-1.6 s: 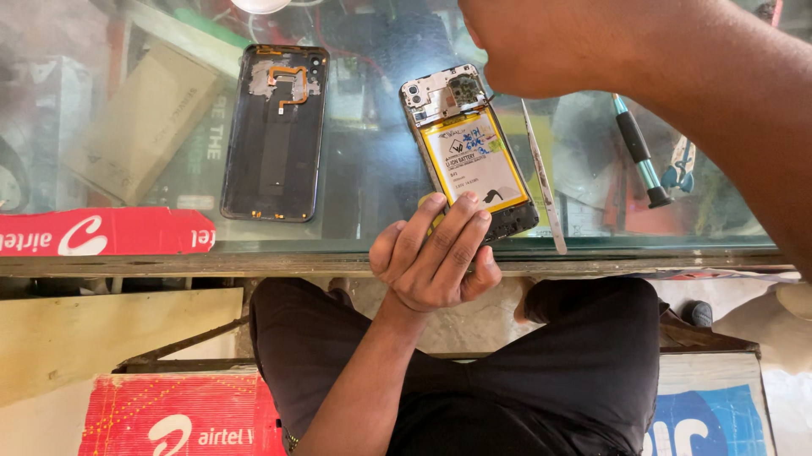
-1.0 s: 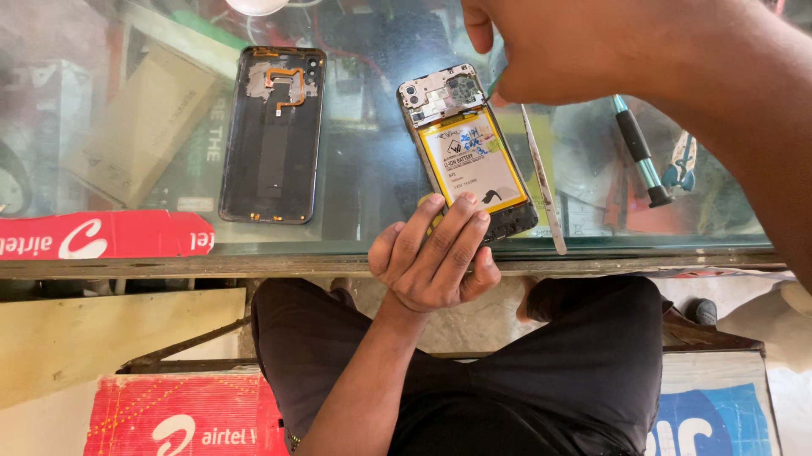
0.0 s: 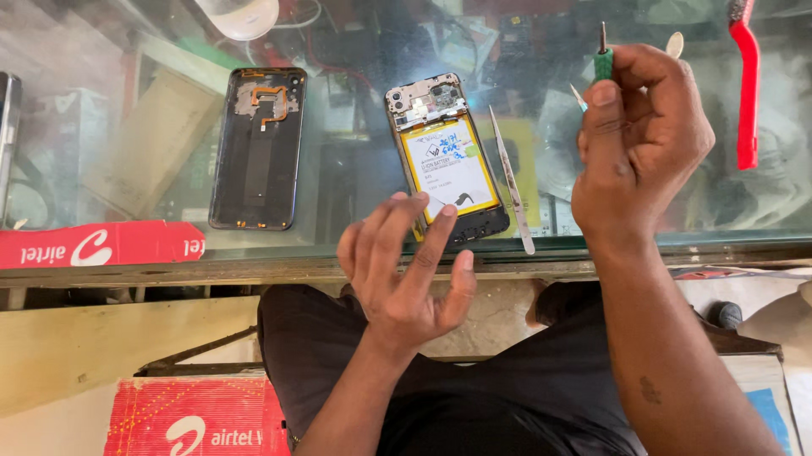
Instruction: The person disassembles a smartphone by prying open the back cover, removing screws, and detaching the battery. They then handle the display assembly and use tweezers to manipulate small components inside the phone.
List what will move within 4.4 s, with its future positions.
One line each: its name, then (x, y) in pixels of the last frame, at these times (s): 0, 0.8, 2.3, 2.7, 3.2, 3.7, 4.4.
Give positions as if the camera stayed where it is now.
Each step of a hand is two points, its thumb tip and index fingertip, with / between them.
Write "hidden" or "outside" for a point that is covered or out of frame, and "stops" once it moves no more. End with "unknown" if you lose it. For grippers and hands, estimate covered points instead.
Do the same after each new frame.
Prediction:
small green-grip screwdriver: (604, 73) (585, 69) (612, 64) (582, 87) (564, 109) (518, 61) (439, 66)
left hand: (458, 244)/(450, 206) (470, 53)/(482, 41) (296, 160)/(284, 161) (448, 232)/(438, 214) (454, 182)/(431, 154) (457, 181)/(445, 159) (448, 179)/(435, 169)
right hand: (605, 78)/(610, 66) (584, 74)/(593, 66) (613, 105)/(618, 74) (581, 122)/(598, 106) (563, 105)/(589, 91) (524, 68)/(554, 39) (436, 57)/(478, 1)

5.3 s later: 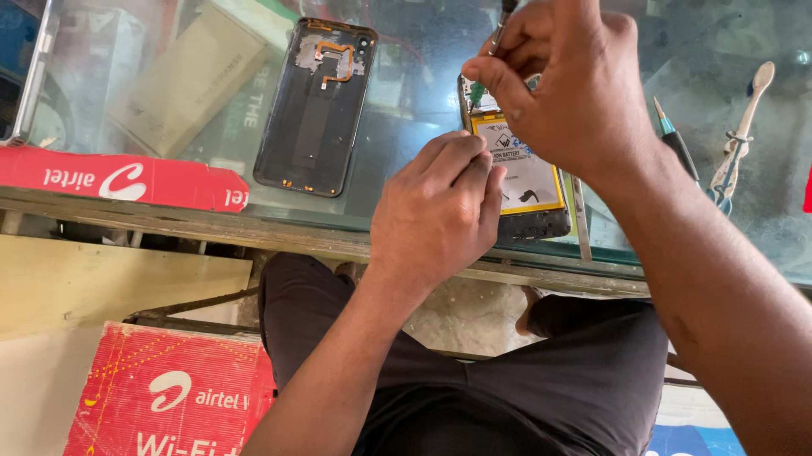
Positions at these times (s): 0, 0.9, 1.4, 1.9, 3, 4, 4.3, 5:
small green-grip screwdriver: (487, 63) hidden hidden hidden hidden hidden hidden (533, 101)
right hand: (474, 63)/(519, 30) (477, 88)/(505, 88) (473, 91)/(514, 77) (474, 79)/(508, 62) (477, 91)/(448, 39) (479, 100)/(455, 39) (506, 87)/(499, 55) (536, 108)/(533, 79)

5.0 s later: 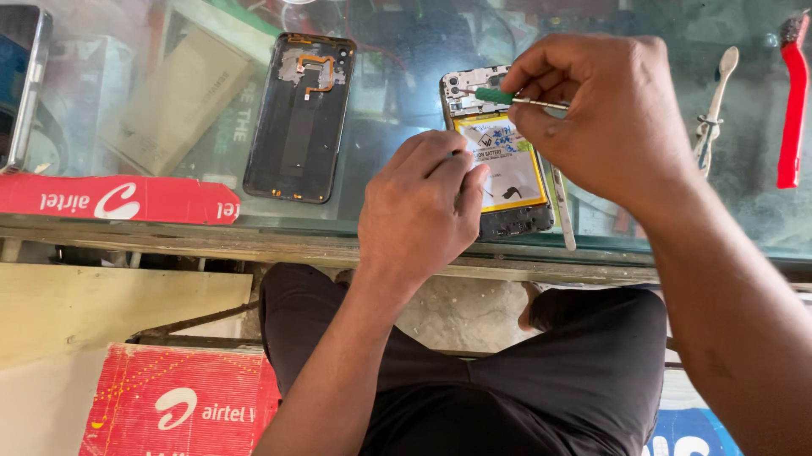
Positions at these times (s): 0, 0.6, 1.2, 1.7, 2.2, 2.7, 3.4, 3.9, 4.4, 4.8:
small green-grip screwdriver: (513, 99) (578, 66) (531, 92) (529, 94) (531, 82) (531, 75) (538, 78) stops
left hand: (481, 170)/(469, 168) (436, 127)/(442, 102) (436, 128)/(444, 104) (439, 126)/(443, 107) (439, 122)/(447, 108) (440, 123)/(447, 110) (437, 124)/(445, 108) (438, 116)/(448, 111) (422, 117)/(441, 104) (432, 129)/(455, 114)
right hand: (515, 105)/(510, 78) (577, 75)/(577, 47) (523, 110)/(520, 84) (520, 106)/(531, 89) (522, 90)/(531, 84) (515, 90)/(529, 91) (526, 90)/(530, 87) stops

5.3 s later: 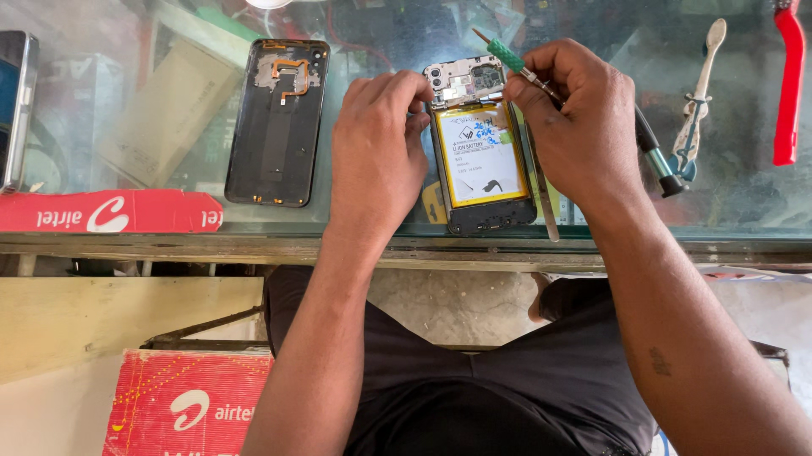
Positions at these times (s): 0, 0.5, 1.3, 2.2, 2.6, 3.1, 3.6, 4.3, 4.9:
opened smartphone with yellow-edged battery: (478, 146) (479, 145) (491, 140) (499, 134) (500, 162) (507, 132) (491, 103) (519, 90) (482, 140)
small green-grip screwdriver: (521, 70) (537, 63) (551, 55) (617, 9) (641, 70) (623, 103) (590, 143) (652, 119) (565, 182)
thin silver metal bracket: (468, 99) (474, 90) (271, 124) (271, 136) stops
left hand: (418, 117)/(423, 103) (428, 117)/(427, 85) (260, 148)/(251, 129) (527, 232)/(525, 184) (495, 233)/(505, 216) (374, 227)/(393, 130) (378, 110)/(423, 59) (367, 86)/(419, 27) (283, 186)/(341, 116)
right hand: (514, 79)/(521, 76) (532, 75)/(530, 65) (544, 65)/(541, 65) (617, 24)/(617, 96) (584, 79)/(622, 136) (529, 167)/(597, 163) (523, 157)/(569, 165) (554, 140)/(608, 161) (508, 208)/(550, 171)

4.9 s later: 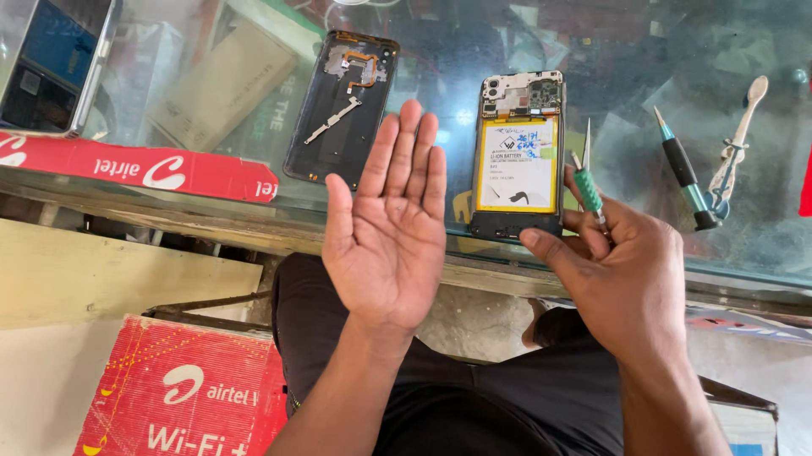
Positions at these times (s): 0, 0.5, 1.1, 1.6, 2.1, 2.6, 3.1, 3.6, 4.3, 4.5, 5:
opened smartphone with yellow-edged battery: (519, 157) (521, 161) (521, 161) (514, 165) (508, 167) stops
small green-grip screwdriver: (595, 206) (642, 187) (725, 156) (646, 142) (662, 131) (594, 66) (581, 93) (579, 96) (596, 92) (591, 94) (587, 91)
left hand: (329, 170)/(395, 113) (142, 85)/(236, 20) (241, 67)/(300, 19) (503, 183)/(502, 145) (502, 183)/(493, 151) (501, 185)/(492, 152) (498, 183)/(494, 150) stops
right hand: (535, 224)/(581, 194) (592, 181)/(611, 178) (668, 151)/(688, 213) (650, 155)/(663, 139) (655, 125)/(651, 121) (593, 54)/(584, 66) (571, 83)/(562, 100) (577, 81)/(561, 102) (594, 72)/(580, 99) (587, 74)/(577, 99) (581, 72)/(571, 101)

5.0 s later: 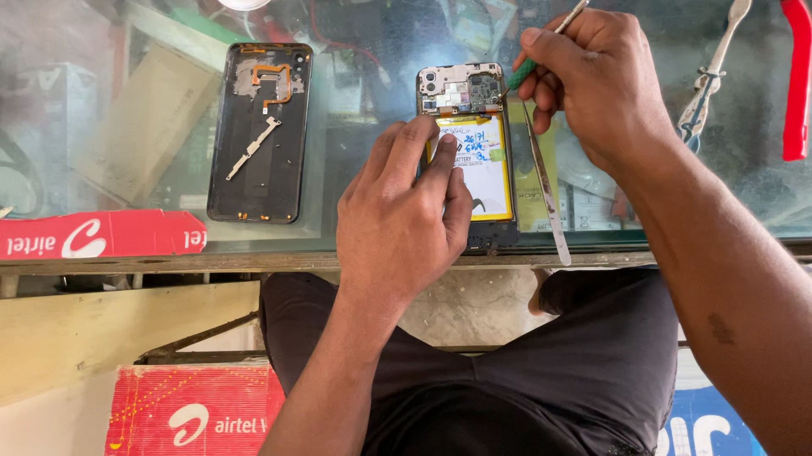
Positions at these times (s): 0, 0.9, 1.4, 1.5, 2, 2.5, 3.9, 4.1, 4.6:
small green-grip screwdriver: (539, 54) (549, 49) (522, 58) (511, 67) (501, 77) (584, 25) (517, 185) (520, 183) (526, 180)
left hand: (453, 171)/(445, 142) (456, 166)/(447, 140) (457, 165)/(448, 138) (458, 166)/(449, 140) (460, 164)/(451, 140) (456, 166)/(449, 140) (466, 114)/(477, 96) (469, 119)/(484, 93) (475, 93)/(479, 77)
right hand: (529, 34)/(524, 68) (545, 22)/(536, 57) (522, 48)/(509, 63) (498, 58)/(488, 67) (488, 75)/(483, 78) (582, 9)/(554, 11) (480, 249)/(504, 166) (481, 251)/(509, 163) (485, 247)/(514, 155)

